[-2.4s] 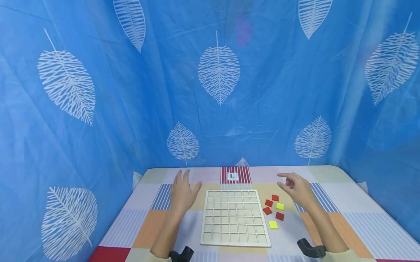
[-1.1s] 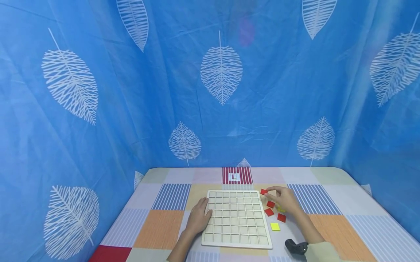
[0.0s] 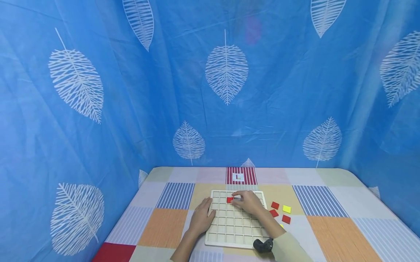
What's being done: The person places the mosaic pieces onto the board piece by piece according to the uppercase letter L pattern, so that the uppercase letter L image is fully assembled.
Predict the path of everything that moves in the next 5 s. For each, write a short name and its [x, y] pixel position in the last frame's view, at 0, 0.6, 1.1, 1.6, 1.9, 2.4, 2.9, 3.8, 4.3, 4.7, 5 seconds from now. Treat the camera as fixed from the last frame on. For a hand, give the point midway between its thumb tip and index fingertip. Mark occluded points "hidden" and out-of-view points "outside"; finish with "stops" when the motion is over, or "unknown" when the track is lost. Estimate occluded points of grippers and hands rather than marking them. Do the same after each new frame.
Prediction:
red square mosaic tile: [275, 205] [275, 205] [275, 205] [259, 196] [240, 200] [231, 206] stops
red square mosaic tile: [274, 213] [274, 213] [274, 213] [274, 213] [274, 213] [274, 213] [274, 213] [273, 213] [274, 213] [256, 202] [235, 208]
right hand: [233, 199] [267, 198] [278, 207] [262, 199] [242, 202] [234, 207] [237, 204] [276, 214] [277, 214] [258, 204] [239, 210]

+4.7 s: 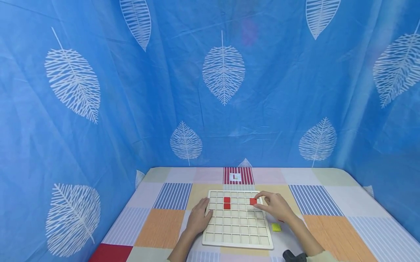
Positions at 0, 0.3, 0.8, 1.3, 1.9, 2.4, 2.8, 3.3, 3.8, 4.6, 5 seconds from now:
red square mosaic tile: [253, 202] [232, 208] [227, 213] stops
red square mosaic tile: [283, 218] [283, 218] [283, 218] [283, 218] [283, 218] [282, 218] [280, 211] [254, 203] [231, 215] [227, 220] [227, 220]
right hand: [255, 204] [236, 209] [229, 214] [233, 213] [279, 210] [286, 221] [282, 214] [257, 206] [235, 216] [229, 222] [234, 219]

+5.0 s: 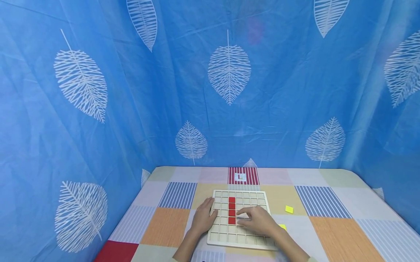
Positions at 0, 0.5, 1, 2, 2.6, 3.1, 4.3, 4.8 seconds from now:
yellow square mosaic tile: [283, 227] [283, 227] [281, 228] [245, 219] [240, 221] stops
yellow square mosaic tile: [289, 209] [289, 209] [289, 209] [289, 209] [289, 209] [289, 209] [289, 209] [267, 206]
right hand: [239, 220] [271, 219] [282, 231] [247, 222] [241, 223] [248, 215] [291, 211] [270, 209]

